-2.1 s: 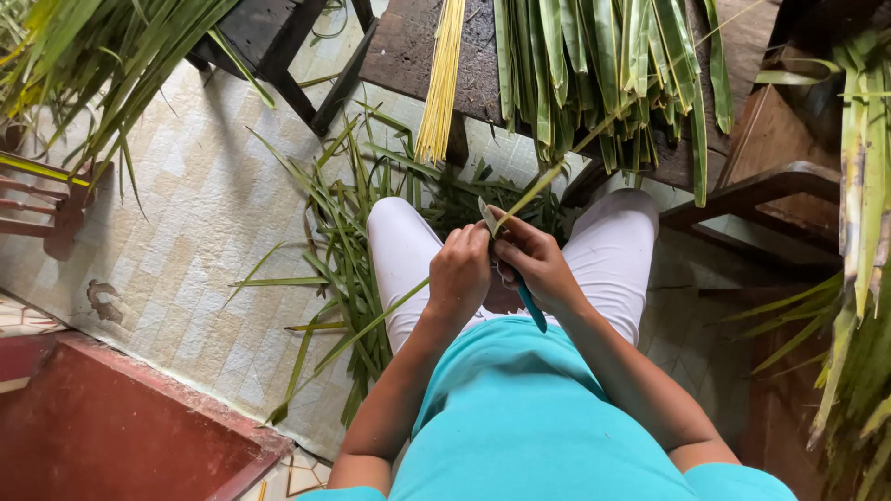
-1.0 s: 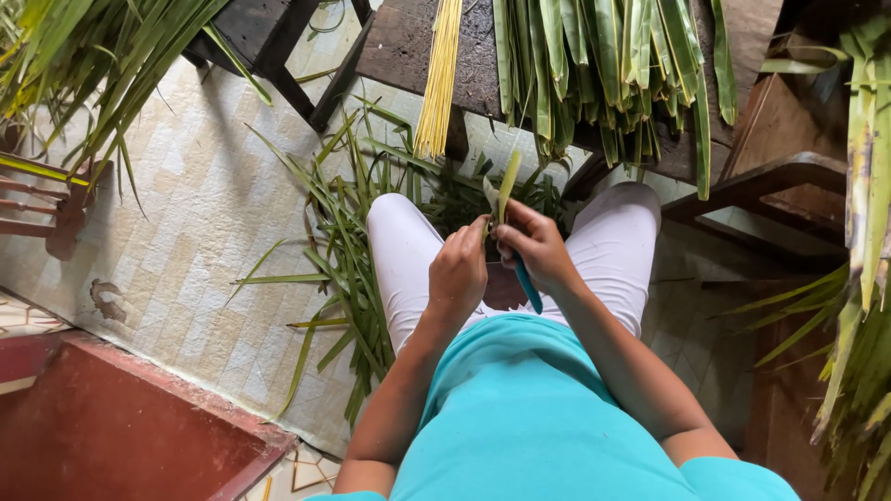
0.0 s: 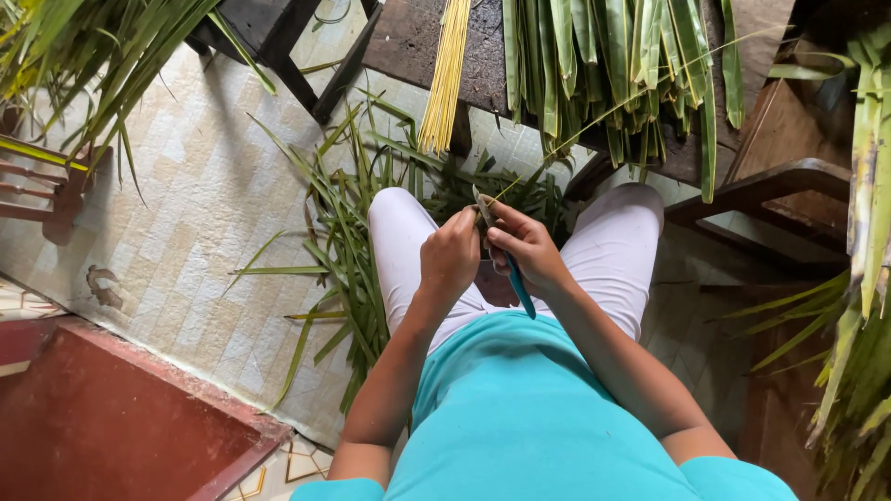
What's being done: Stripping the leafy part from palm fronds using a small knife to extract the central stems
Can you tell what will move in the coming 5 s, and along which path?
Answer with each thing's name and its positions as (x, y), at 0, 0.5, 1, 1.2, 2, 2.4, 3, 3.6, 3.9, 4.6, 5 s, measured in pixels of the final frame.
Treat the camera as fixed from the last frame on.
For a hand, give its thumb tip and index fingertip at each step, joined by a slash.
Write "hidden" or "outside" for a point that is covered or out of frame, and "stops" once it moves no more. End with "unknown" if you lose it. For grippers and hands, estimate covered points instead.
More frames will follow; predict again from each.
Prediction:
small knife with teal handle: (505, 256) (536, 228) (527, 254) (506, 263) (510, 266) (541, 239) (525, 272) (545, 251) (507, 277) (511, 274) (562, 233)
palm leaflet with thin midrib: (490, 203) (491, 209) (479, 208) (480, 209) (483, 218) (487, 210) (478, 220) (481, 216) (479, 223) (480, 226) (490, 221)
left hand: (469, 226)/(477, 214) (463, 244)/(477, 237) (458, 236)/(474, 231) (472, 225)/(483, 230) (471, 228)/(476, 244) (467, 238)/(477, 255) (462, 236)/(470, 225) (451, 242)/(458, 224) (458, 244)/(464, 217) (475, 235)/(479, 275) (460, 252)/(471, 276)
right hand: (490, 231)/(486, 198) (528, 188)/(522, 159) (507, 216)/(505, 178) (492, 241)/(485, 205) (498, 247)/(484, 211) (529, 197)/(518, 163) (506, 237)/(483, 207) (531, 209)/(518, 177) (499, 245)/(485, 212) (501, 253)/(487, 216) (554, 197)/(540, 155)

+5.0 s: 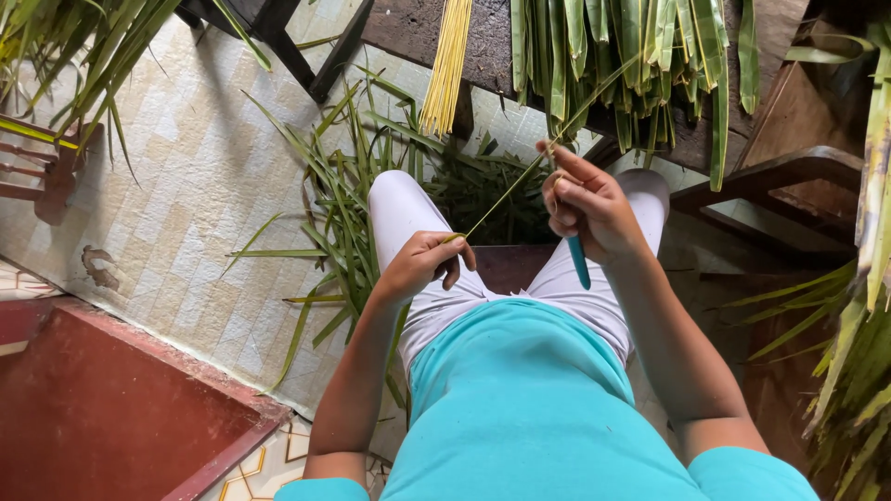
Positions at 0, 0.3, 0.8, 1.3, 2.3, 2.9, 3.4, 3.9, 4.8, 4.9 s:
small knife with teal handle: (567, 223) (535, 255) (525, 258) (523, 257) (587, 335) (595, 329) (547, 262) (532, 256) (506, 272) (507, 272)
left hand: (461, 240)/(472, 265) (471, 234)/(480, 260) (478, 228)/(477, 260) (483, 221)/(480, 258) (460, 231)/(479, 235) (464, 226)/(482, 233) (489, 226)/(501, 238) (489, 240)/(490, 262) (481, 238)/(491, 229) (481, 242)/(494, 233)
right hand: (559, 185)/(546, 141) (522, 220)/(510, 180) (514, 235)/(503, 196) (513, 229)/(504, 190) (577, 300)/(557, 267) (596, 306)/(571, 279) (535, 244)/(535, 196) (519, 227)/(516, 191) (490, 254)/(490, 202) (491, 253)/(490, 204)

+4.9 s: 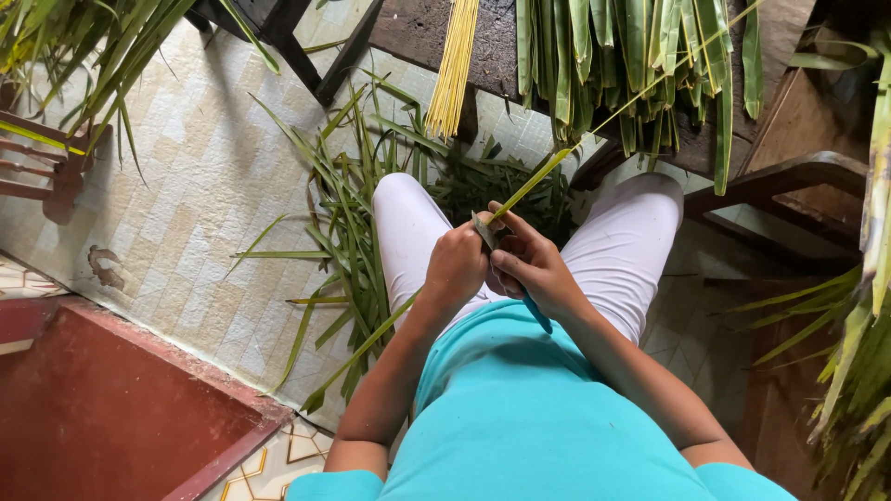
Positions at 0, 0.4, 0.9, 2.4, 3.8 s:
small knife with teal handle: (510, 273) (518, 261) (539, 244) (512, 243) (514, 261)
palm leaflet with thin midrib: (496, 216) (506, 224) (498, 219) (489, 193) (490, 207)
left hand: (484, 243)/(497, 234) (490, 237)/(495, 234) (485, 237)/(495, 220) (476, 214)/(480, 195) (482, 226)/(486, 223)
right hand: (494, 254)/(493, 205) (503, 241)/(498, 205) (525, 214)/(521, 182) (499, 217)/(494, 187) (499, 244)/(493, 205)

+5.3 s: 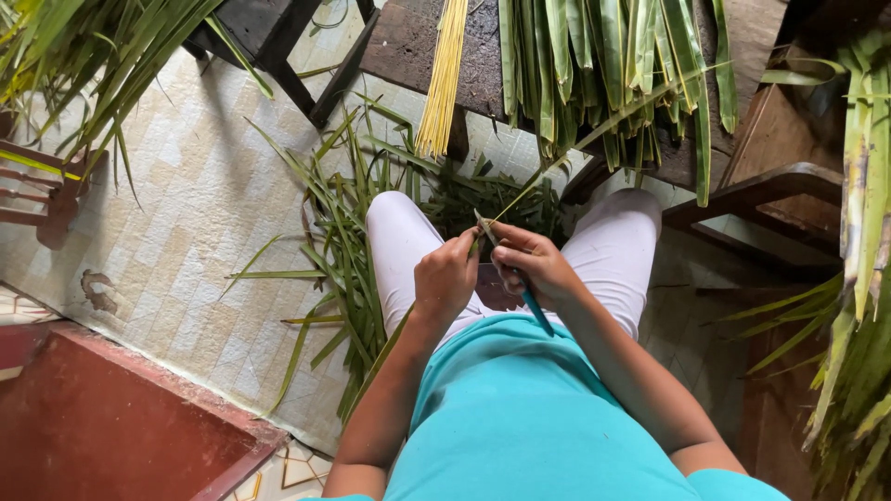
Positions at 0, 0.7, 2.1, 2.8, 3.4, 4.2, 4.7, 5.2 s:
small knife with teal handle: (514, 273) (530, 272) (538, 265) (543, 262) (541, 270) (549, 253) (539, 265) (509, 284)
left hand: (475, 247)/(477, 229) (470, 245)/(475, 229) (458, 254)/(464, 226) (451, 254)/(460, 227) (469, 258)/(480, 264) (472, 255)/(486, 249) (463, 269)/(483, 264) (470, 256)/(480, 256)
right hand: (499, 250)/(489, 219) (511, 237)/(498, 206) (522, 231)/(508, 198) (526, 223)/(513, 189) (524, 232)/(513, 195) (536, 215)/(527, 179) (523, 232)/(513, 195) (491, 267)/(484, 226)

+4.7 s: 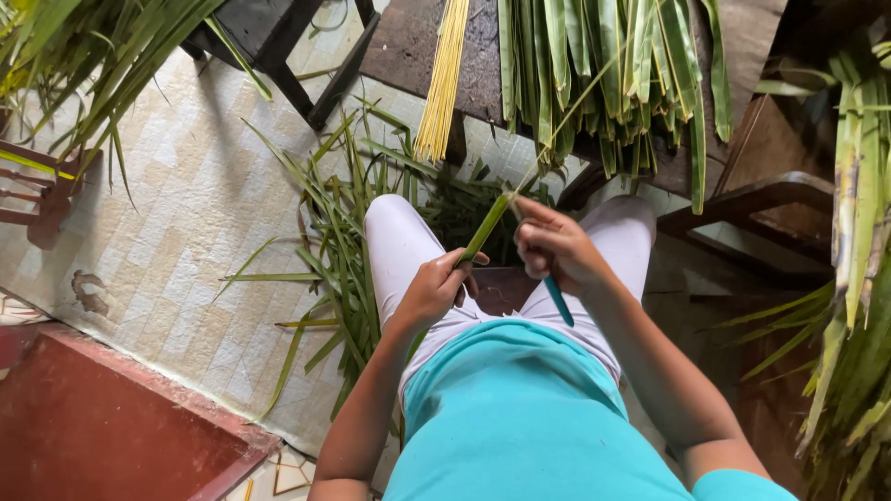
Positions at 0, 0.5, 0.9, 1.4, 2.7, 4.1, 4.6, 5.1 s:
small knife with teal handle: (540, 263) (510, 282) (508, 280) (509, 277) (527, 235) (509, 251) (510, 256) (523, 245)
palm leaflet with thin midrib: (491, 220) (492, 226) (494, 230) (493, 232) (493, 212) (487, 200) stops
left hand: (464, 267)/(484, 262) (471, 254)/(481, 254) (474, 251)/(482, 233) (472, 247)/(480, 235) (470, 248)/(475, 232) (470, 231)/(475, 208) (472, 235)/(478, 214) (467, 239)/(477, 211)
right hand: (525, 230)/(515, 193) (492, 265)/(485, 223) (495, 255)/(486, 218) (495, 254)/(485, 220) (508, 212)/(505, 188) (493, 229)/(491, 197) (496, 236)/(490, 203) (507, 220)/(501, 188)

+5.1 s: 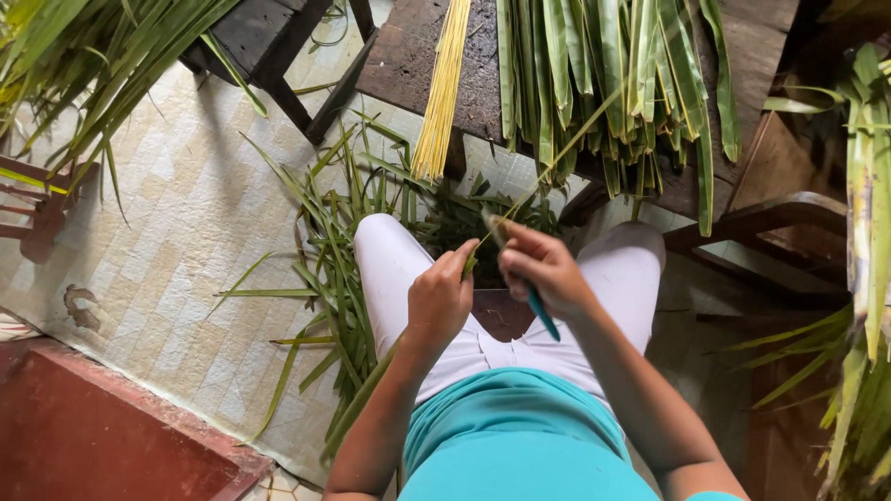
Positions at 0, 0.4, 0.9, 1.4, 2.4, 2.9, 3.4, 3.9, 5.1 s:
small knife with teal handle: (523, 278) (533, 271) (505, 298) (548, 258) (533, 281) (548, 274) (558, 272) (561, 269) (531, 289)
palm leaflet with thin midrib: (489, 234) (488, 231) (482, 241) (492, 237) (498, 245) (499, 244) (503, 247) (501, 250) (495, 249)
left hand: (466, 272)/(476, 243) (458, 267)/(466, 235) (466, 269)/(466, 235) (457, 288)/(460, 254) (469, 285)/(486, 274) (463, 293)/(475, 257) (464, 300)/(486, 282) (466, 297)/(489, 287) (470, 280)/(483, 252)
right hand: (507, 253)/(501, 221) (518, 236)/(512, 199) (489, 275)/(481, 238) (537, 216)/(531, 181) (520, 253)/(517, 216) (535, 234)/(527, 201) (547, 232)/(535, 197) (553, 227)/(543, 195) (518, 260)/(507, 223)

